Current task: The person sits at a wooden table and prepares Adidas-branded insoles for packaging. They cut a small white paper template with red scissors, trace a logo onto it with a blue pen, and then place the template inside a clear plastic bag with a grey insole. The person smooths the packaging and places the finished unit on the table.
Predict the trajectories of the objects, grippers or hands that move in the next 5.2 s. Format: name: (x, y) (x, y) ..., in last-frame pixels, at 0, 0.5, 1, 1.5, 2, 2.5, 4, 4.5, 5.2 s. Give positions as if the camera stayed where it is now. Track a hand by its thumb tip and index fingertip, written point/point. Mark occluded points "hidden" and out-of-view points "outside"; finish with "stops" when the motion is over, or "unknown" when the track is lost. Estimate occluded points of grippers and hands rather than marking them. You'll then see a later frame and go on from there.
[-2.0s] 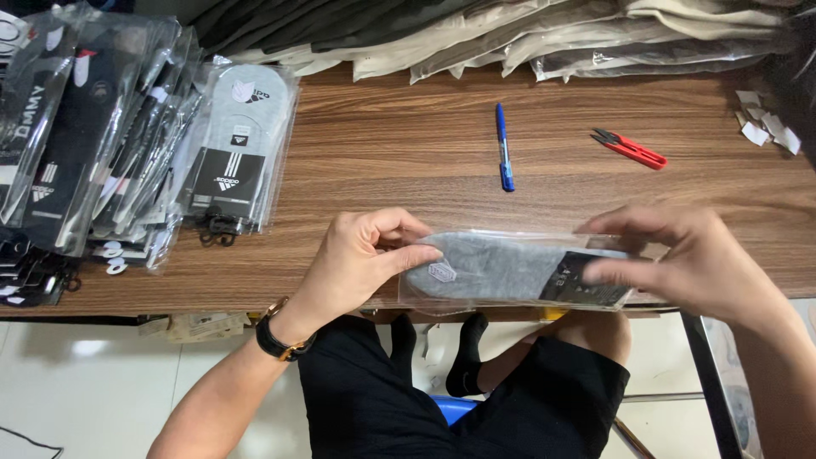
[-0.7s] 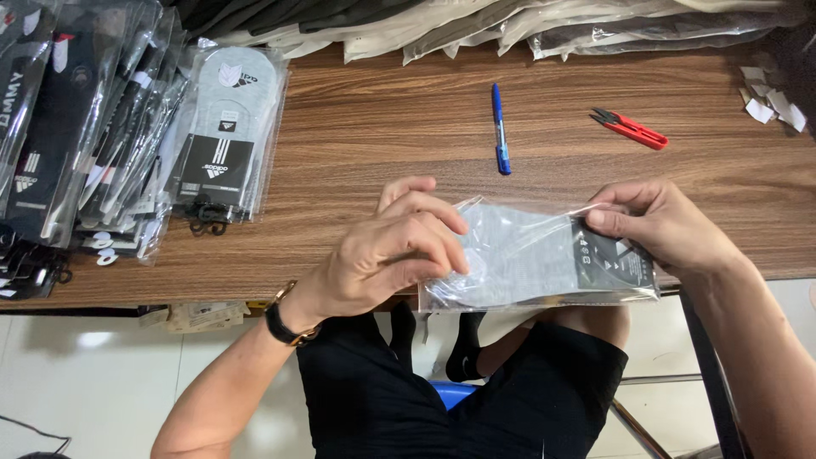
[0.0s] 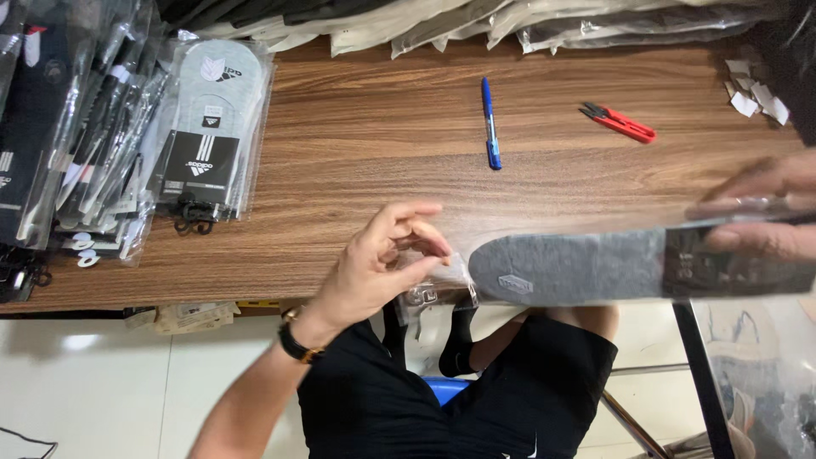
grey Adidas socks in clear bag: (625, 265) (616, 249) (621, 246) (597, 342) (655, 316) (441, 197) (358, 170) (326, 145) (326, 145)
red thread snips: (618, 122) (618, 122) (618, 122) (618, 122) (618, 122) (618, 122) (618, 122) (607, 127) (623, 143)
left hand: (434, 263)/(438, 227) (448, 250)/(428, 247) (459, 278)/(454, 267) (505, 362)/(492, 350) (440, 329)/(424, 313) (357, 336)/(334, 293) (360, 251)/(356, 200) (306, 212)/(260, 164) (242, 170)/(226, 123)
right hand: (712, 250)/(690, 223) (712, 229)/(695, 232) (704, 235)/(683, 207) (735, 396)/(710, 342) (768, 333)/(737, 291) (485, 142)/(469, 80) (469, 201)/(472, 153) (603, 154)/(609, 119) (758, 122)/(777, 103)

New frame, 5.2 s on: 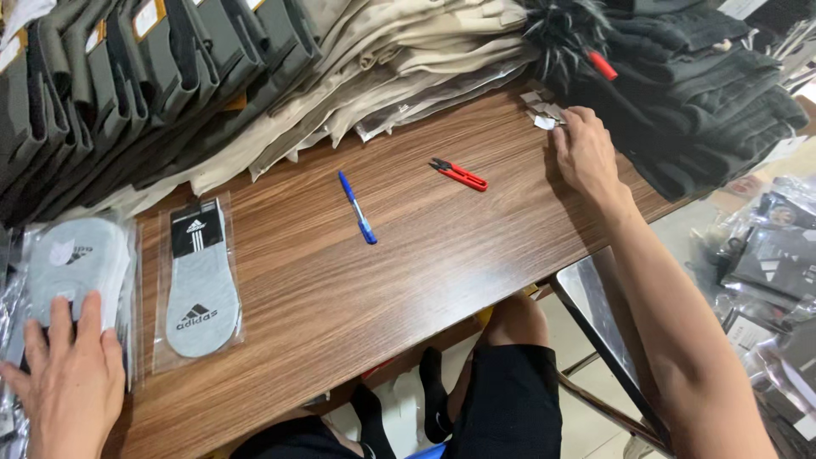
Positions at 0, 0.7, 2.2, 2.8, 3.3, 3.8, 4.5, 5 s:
blue pen: (357, 208) (357, 208) (357, 208) (425, 152) (456, 126) stops
small white paper label: hidden (564, 122) (337, 266) (325, 222) (329, 222) (324, 225) (331, 228) (333, 228)
left hand: (115, 335)/(86, 296) (263, 339)/(226, 291) (330, 276)/(336, 260) (322, 223)/(323, 208) (326, 223)/(329, 213) (318, 225)/(317, 211) (333, 236)/(330, 225) (337, 240)/(333, 230)
right hand: (551, 129)/(557, 112) (567, 112)/(570, 110) (386, 252)/(372, 232) (439, 161)/(425, 150) (400, 145)/(408, 136) (347, 195)/(343, 187) (343, 232)/(335, 218) (344, 232)/(337, 221)

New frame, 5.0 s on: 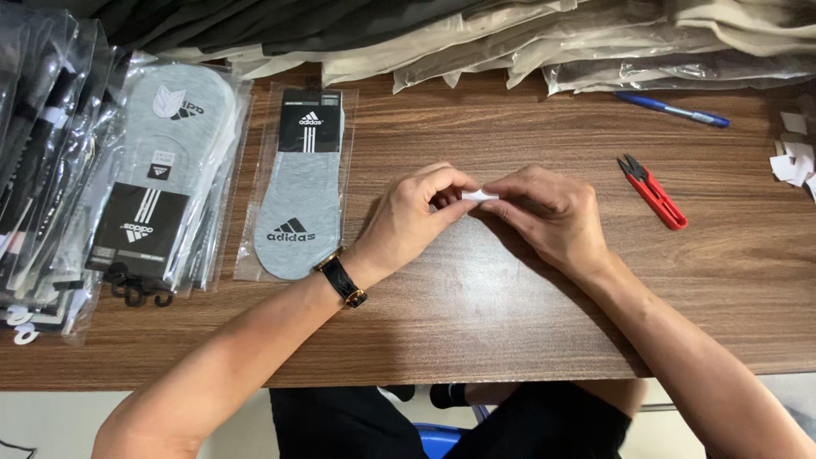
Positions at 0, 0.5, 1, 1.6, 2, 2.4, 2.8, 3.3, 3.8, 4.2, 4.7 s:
red thread snips: (653, 193) (653, 193) (653, 193) (653, 193) (653, 193) (653, 193) (653, 193) (653, 193) (653, 193) (643, 202) (514, 204)
small white paper label: (478, 195) (480, 199) (475, 205) (453, 186) (470, 194) (463, 195) (476, 208) (473, 215) (478, 211) (471, 204) (473, 198)
thin white paper strip: hidden hidden hidden (491, 173) (481, 239) (481, 239) (481, 239) hidden hidden hidden hidden
left hand: (475, 212)/(475, 197) (476, 213)/(476, 199) (471, 211)/(471, 211) (448, 193)/(449, 187) (462, 205)/(471, 200) (461, 199)/(466, 194) (476, 220)/(474, 217) (476, 222)/(474, 218) (476, 218)/(479, 214) (463, 208)/(475, 199) (465, 205)/(475, 197)
right hand: (489, 207)/(487, 190) (489, 204)/(488, 192) (491, 200)/(481, 189) (506, 182)/(504, 176) (488, 219)/(489, 198) (499, 208)/(498, 182) (486, 217)/(486, 204) (483, 204)/(478, 206) (494, 200)/(492, 198) (623, 206)/(665, 198) (522, 200)/(491, 206)

